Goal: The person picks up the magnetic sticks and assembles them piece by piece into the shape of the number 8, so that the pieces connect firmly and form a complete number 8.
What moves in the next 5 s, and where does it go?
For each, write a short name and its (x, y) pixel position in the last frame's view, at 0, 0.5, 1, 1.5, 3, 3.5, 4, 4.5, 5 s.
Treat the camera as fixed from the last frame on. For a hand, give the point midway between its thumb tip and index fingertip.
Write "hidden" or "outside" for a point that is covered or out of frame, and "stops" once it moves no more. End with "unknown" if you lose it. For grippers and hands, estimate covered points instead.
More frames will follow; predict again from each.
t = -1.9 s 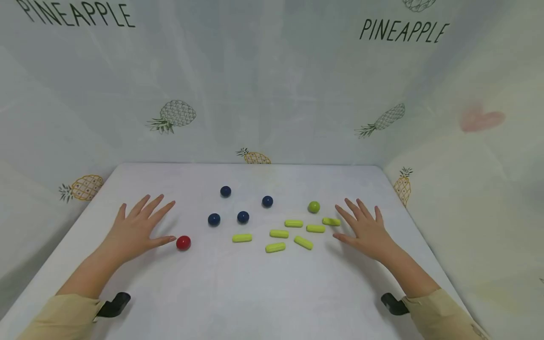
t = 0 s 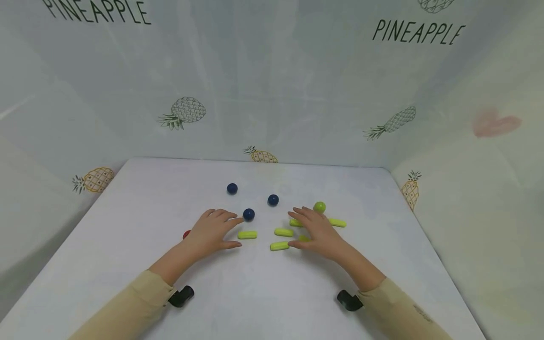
lime green magnetic stick: (247, 235) (247, 235) (247, 235) (247, 233) (203, 219) (188, 220) (175, 224) (171, 227) (170, 229)
left hand: (241, 235) (246, 238) (246, 241) (243, 239) (197, 224) (180, 226) (169, 230) (164, 233) (162, 235)
right hand: (290, 231) (275, 235) (268, 238) (265, 236) (228, 230) (211, 235) (197, 237) (188, 239) (185, 240)

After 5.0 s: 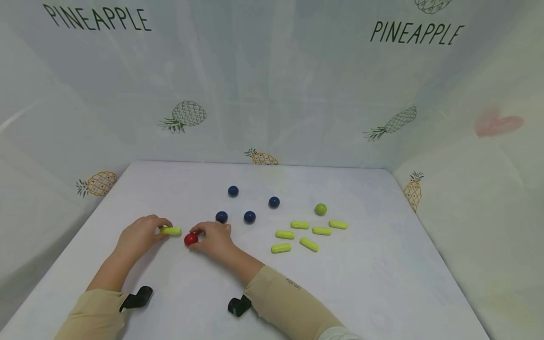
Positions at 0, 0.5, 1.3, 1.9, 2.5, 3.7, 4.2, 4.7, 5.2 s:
lime green magnetic stick: (171, 231) (178, 232) (193, 233) (204, 232) (214, 227) (230, 228) stops
red magnetic ball: (191, 240) (198, 240) (210, 238) (220, 234) (230, 228) (246, 229) stops
left hand: (164, 238) (171, 238) (187, 239) (197, 237) (208, 232) (224, 219) (226, 219) (219, 220) (214, 222)
right hand: (186, 243) (194, 243) (207, 241) (217, 238) (226, 232) (242, 232) stops

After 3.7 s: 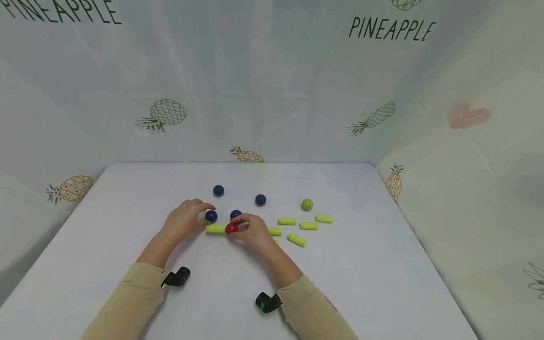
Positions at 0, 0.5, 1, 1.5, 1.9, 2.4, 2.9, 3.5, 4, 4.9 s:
lime green magnetic stick: (216, 229) (217, 230) (216, 229) (218, 228) (217, 228) (222, 227) (227, 227) (230, 228) (234, 227) (237, 227)
red magnetic ball: (232, 229) (233, 229) (233, 229) (233, 227) (234, 227) (237, 227) (242, 226) (245, 227) (249, 227) (252, 226)
dark blue magnetic ball: (211, 216) (211, 216) (205, 219) (201, 222) (202, 225) (206, 227) (210, 227) (214, 228) (218, 228) (221, 227)
left hand: (209, 219) (211, 219) (204, 221) (199, 223) (199, 227) (205, 230) (210, 229) (214, 230) (218, 230) (220, 228)
right hand: (228, 231) (230, 232) (229, 232) (230, 231) (230, 230) (235, 230) (242, 228) (256, 235) (260, 246) (264, 250)

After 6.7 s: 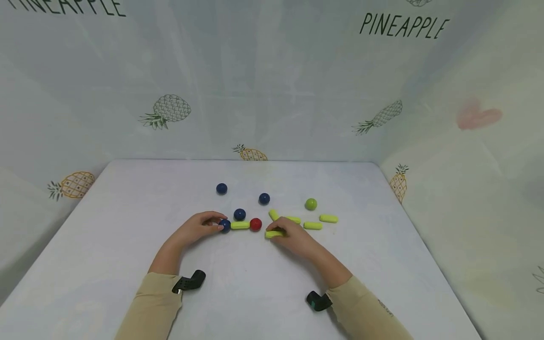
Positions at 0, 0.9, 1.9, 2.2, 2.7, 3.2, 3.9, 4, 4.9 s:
lime green magnetic stick: (274, 233) (273, 225) (244, 237) (238, 240) (232, 244) stops
right hand: (270, 238) (269, 227) (241, 236) (234, 240) (227, 244) (227, 244) (229, 242) (231, 239) (239, 218)

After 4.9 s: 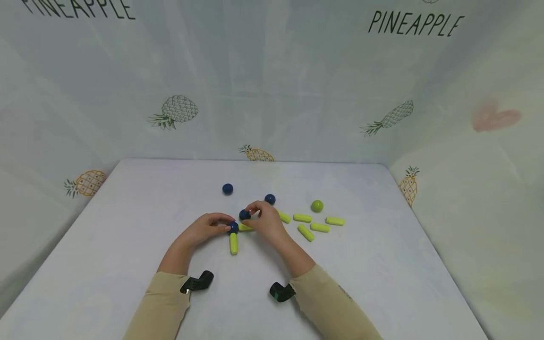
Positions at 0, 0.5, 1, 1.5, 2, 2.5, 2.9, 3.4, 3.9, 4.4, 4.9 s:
dark blue magnetic ball: (245, 215) (245, 215) (244, 215) (246, 215) (248, 215) (247, 221) (247, 229) (244, 242) (243, 251) (241, 257) (237, 259)
right hand: (244, 219) (242, 216) (241, 216) (243, 216) (245, 217) (245, 223) (245, 232) (241, 245) (240, 254) (238, 261) (236, 263)

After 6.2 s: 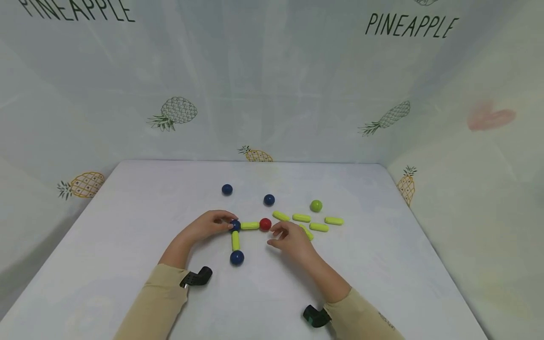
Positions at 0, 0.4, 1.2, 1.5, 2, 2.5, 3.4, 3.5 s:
dark blue magnetic ball: (235, 226) (237, 224) (237, 224) (237, 224) (237, 223) (239, 221) (241, 216) (242, 216)
lime green magnetic stick: (235, 241) (237, 239) (237, 238) (236, 239) (237, 238) (238, 235) (241, 230) (241, 230)
dark blue magnetic ball: (237, 258) (237, 256) (236, 255) (236, 256) (236, 255) (238, 251) (241, 245) (241, 245)
lime green magnetic stick: (280, 216) (280, 216) (280, 215) (280, 216) (282, 215) (281, 217) (266, 233) (265, 235)
left hand: (234, 225) (235, 224) (237, 224) (237, 225) (237, 224) (239, 221) (241, 216) (241, 216)
right hand: (270, 241) (280, 226) (279, 219) (279, 220) (280, 217) (280, 219) (263, 237) (261, 238)

